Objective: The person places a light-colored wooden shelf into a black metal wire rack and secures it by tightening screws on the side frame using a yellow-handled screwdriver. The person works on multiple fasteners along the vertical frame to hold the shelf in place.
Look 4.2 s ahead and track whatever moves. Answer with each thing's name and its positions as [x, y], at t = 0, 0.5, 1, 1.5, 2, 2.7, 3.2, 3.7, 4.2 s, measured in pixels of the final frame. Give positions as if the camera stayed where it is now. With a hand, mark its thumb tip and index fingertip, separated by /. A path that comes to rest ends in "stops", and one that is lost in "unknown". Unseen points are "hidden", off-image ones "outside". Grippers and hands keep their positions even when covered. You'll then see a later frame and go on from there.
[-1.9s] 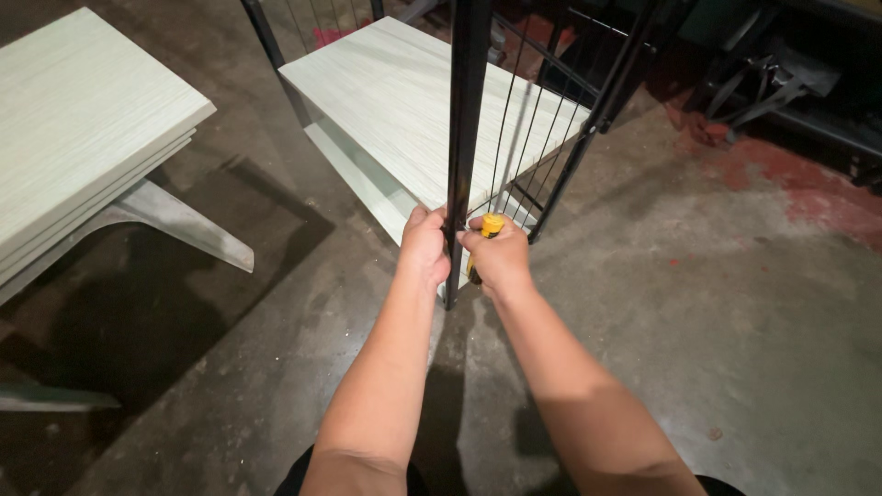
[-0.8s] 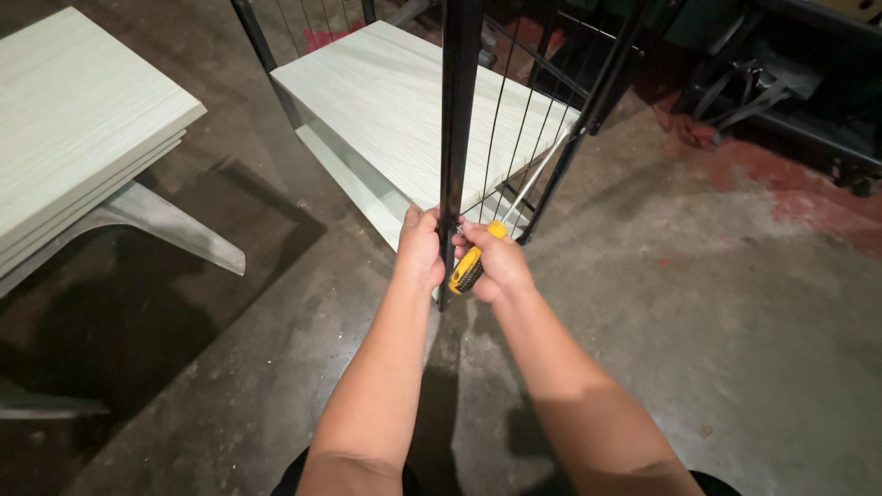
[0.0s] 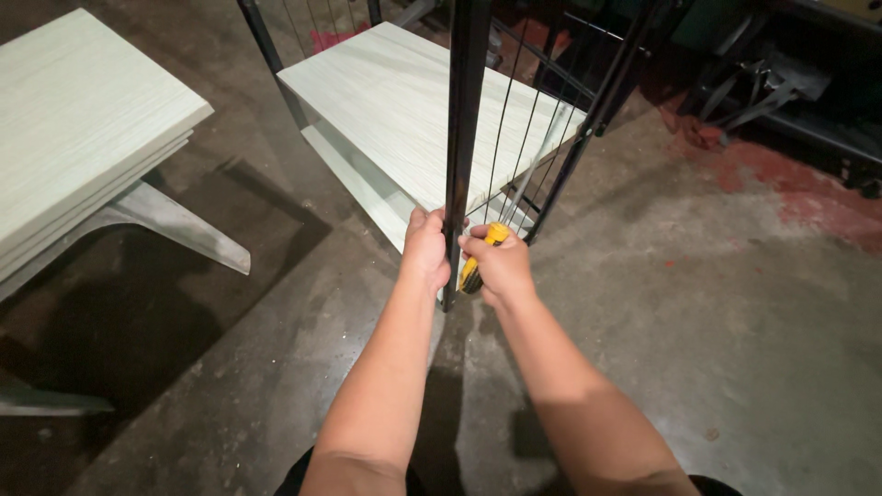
yellow-handled screwdriver: [496, 234] [499, 232] [555, 240] [589, 205] [625, 161] [618, 115] [591, 166] [599, 190] [597, 183]
light wooden shelf board: [426, 116] [426, 112] [420, 115] [420, 111] [411, 107] [414, 116] [405, 137] [414, 133] [416, 138]
black metal wire rack: [502, 121] [502, 121] [502, 121] [502, 121] [502, 121] [461, 109] [428, 120] stops
left hand: [443, 209]/[439, 211] [446, 210]/[442, 212] [441, 210]/[437, 212] [439, 209]/[437, 209] [425, 206]/[429, 208] [393, 216]/[403, 215] [351, 232]/[363, 239] stops
right hand: [461, 239]/[471, 232] [470, 235]/[479, 231] [524, 232]/[524, 226] [560, 196]/[558, 193] [595, 146]/[597, 144] [589, 109]/[592, 105] [567, 160]/[569, 153] [571, 181]/[573, 173] [567, 176]/[570, 169]

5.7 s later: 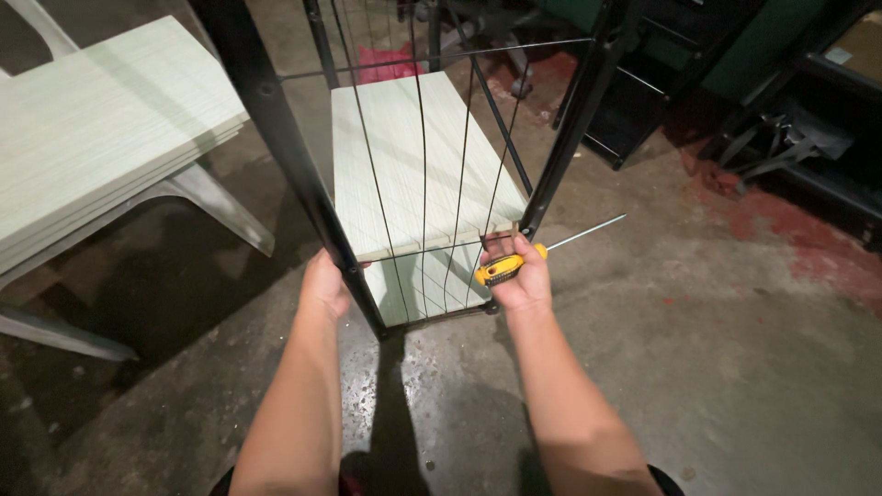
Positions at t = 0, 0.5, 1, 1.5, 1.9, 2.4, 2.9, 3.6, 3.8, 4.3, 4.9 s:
yellow-handled screwdriver: [537, 252] [540, 252] [541, 253] [537, 275] [483, 281] [435, 287] [489, 343] [492, 370] [487, 370] [516, 350] [553, 300]
left hand: [343, 239]/[357, 241] [343, 239]/[351, 236] [359, 240]/[357, 229] [355, 236]/[344, 232] [353, 240]/[346, 229] [345, 241]/[343, 221] [343, 229]/[343, 228] [356, 222]/[350, 225] [352, 221]/[348, 217] [359, 223]/[350, 224] [363, 239]/[354, 219]
right hand: [518, 238]/[510, 230] [519, 241]/[512, 231] [516, 246]/[515, 242] [509, 267]/[511, 260] [454, 273]/[458, 267] [405, 283]/[411, 274] [469, 342]/[469, 338] [476, 367]/[479, 372] [474, 365]/[477, 368] [501, 342]/[499, 348] [542, 312]/[549, 295]

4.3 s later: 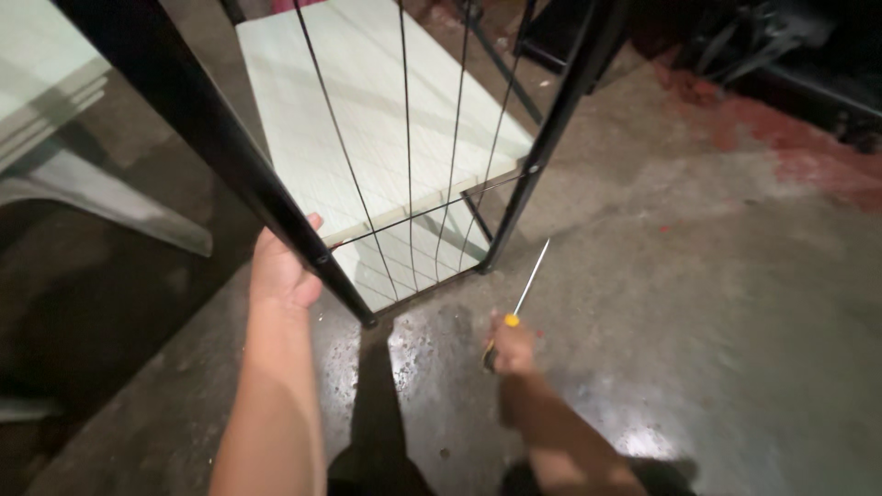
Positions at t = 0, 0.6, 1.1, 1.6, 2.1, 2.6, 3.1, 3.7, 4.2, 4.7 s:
yellow-handled screwdriver: [511, 321] [550, 271] [546, 253] [517, 255] [512, 256] [517, 267] [549, 313] [548, 307] [549, 307] [560, 297]
light wooden shelf board: [379, 113] [357, 123] [346, 112] [349, 123] [361, 125] [354, 114] [352, 113] [347, 115] [349, 112] [357, 111]
left hand: [308, 217]/[296, 220] [316, 236]/[300, 213] [301, 228]/[283, 210] [298, 229]/[282, 205] [291, 199]/[297, 199] [299, 204]/[290, 199] [297, 193]/[291, 190] [291, 200]/[285, 187] [292, 199]/[286, 191] [298, 198]/[295, 189]
right hand: [495, 316]/[493, 322] [541, 287]/[545, 264] [527, 287]/[538, 259] [495, 279]/[505, 265] [491, 278]/[502, 260] [501, 302]/[509, 274] [544, 355]/[553, 318] [543, 348]/[553, 311] [542, 348]/[553, 311] [588, 336]/[566, 303]

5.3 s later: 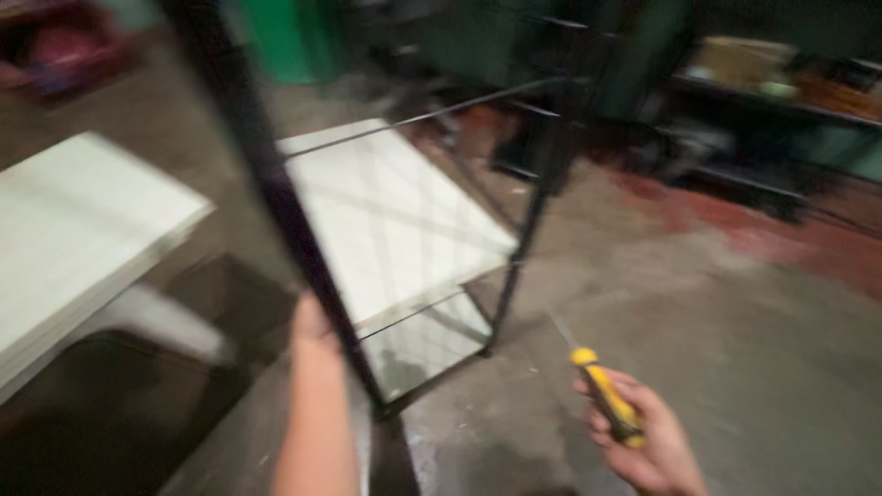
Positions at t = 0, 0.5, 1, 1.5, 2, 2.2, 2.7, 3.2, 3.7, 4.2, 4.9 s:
yellow-handled screwdriver: [584, 358] [577, 362] [589, 357] [584, 356] [627, 314] [581, 252] [550, 249] [549, 255] stops
light wooden shelf board: [394, 220] [395, 222] [401, 219] [398, 217] [393, 223] [393, 223] [407, 222] [408, 231] [417, 231] [421, 238] [424, 243]
left hand: [330, 277]/[341, 276] [319, 274]/[330, 276] [333, 278]/[342, 276] [339, 275]/[339, 278] [334, 280]/[343, 280] [337, 284]/[333, 288] [340, 304]/[346, 282] [333, 296]/[328, 297] [328, 386]/[332, 380] [451, 332]/[442, 324] [485, 276]/[490, 273]
right hand: [624, 388]/[597, 373] [628, 408]/[589, 370] [623, 393]/[602, 369] [599, 393]/[601, 367] [609, 345]/[603, 332] [566, 259]/[556, 261] [551, 242]/[537, 240] [551, 253]/[519, 242] [551, 258]/[522, 244] [556, 259]/[525, 246] [554, 264]/[526, 251]

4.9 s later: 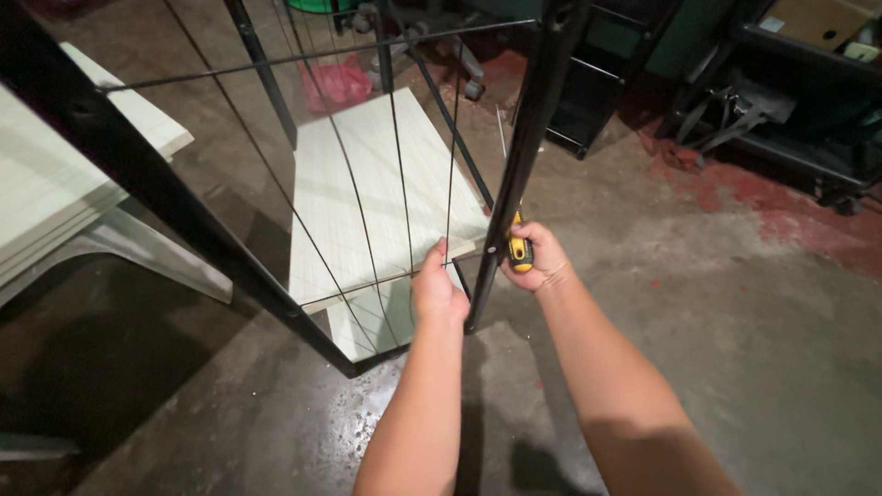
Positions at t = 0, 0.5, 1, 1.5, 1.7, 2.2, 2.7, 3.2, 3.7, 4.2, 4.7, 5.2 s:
yellow-handled screwdriver: [517, 227] [535, 327] [539, 378] [536, 375] [537, 376] [539, 377] [539, 375] [538, 369] [543, 366] [545, 381] [541, 385] [630, 369]
right hand: [518, 231]/[492, 215] [537, 357]/[536, 336] [546, 429]/[547, 384] [542, 427]/[544, 382] [543, 426]/[544, 381] [546, 428]/[547, 383] [571, 442]/[553, 384] [546, 427]/[552, 375] [556, 423]/[560, 368] [561, 436]/[552, 385] [544, 436]/[557, 382] [635, 412]/[633, 378]

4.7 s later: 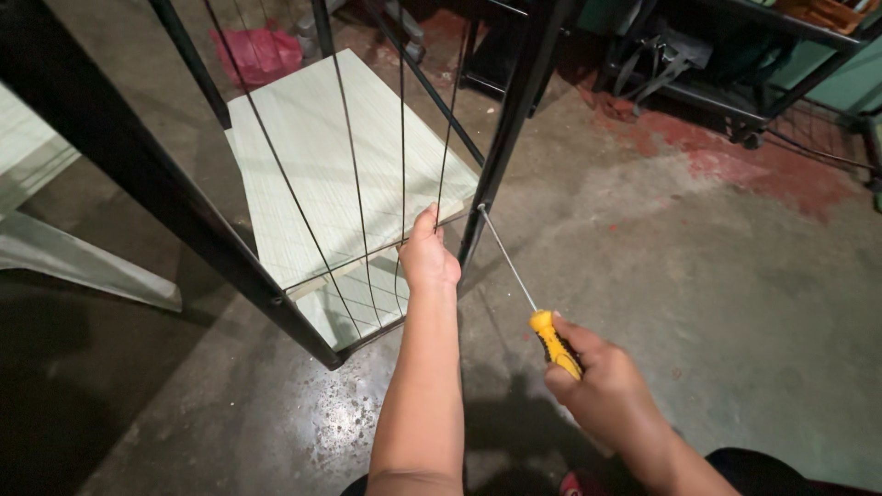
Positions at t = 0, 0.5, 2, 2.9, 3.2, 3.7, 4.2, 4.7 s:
yellow-handled screwdriver: [542, 322] [621, 296] [447, 151] [453, 137] [456, 129] [459, 137] [516, 136] [536, 293]
light wooden shelf board: [342, 167] [344, 168] [349, 163] [349, 154] [341, 122] [347, 134] [349, 132] [355, 129]
left hand: [432, 208]/[433, 206] [434, 212]/[430, 208] [371, 326]/[375, 300] [285, 248]/[288, 241] [273, 245]/[271, 223] [289, 247]/[284, 218] [288, 246]/[286, 217] [293, 231]/[289, 206]
right hand: [550, 367]/[556, 318] [630, 333]/[622, 305] [430, 169]/[421, 171] [443, 152]/[417, 156] [448, 144]/[423, 149] [451, 142]/[442, 141] [511, 143]/[504, 151] [554, 317]/[542, 295]

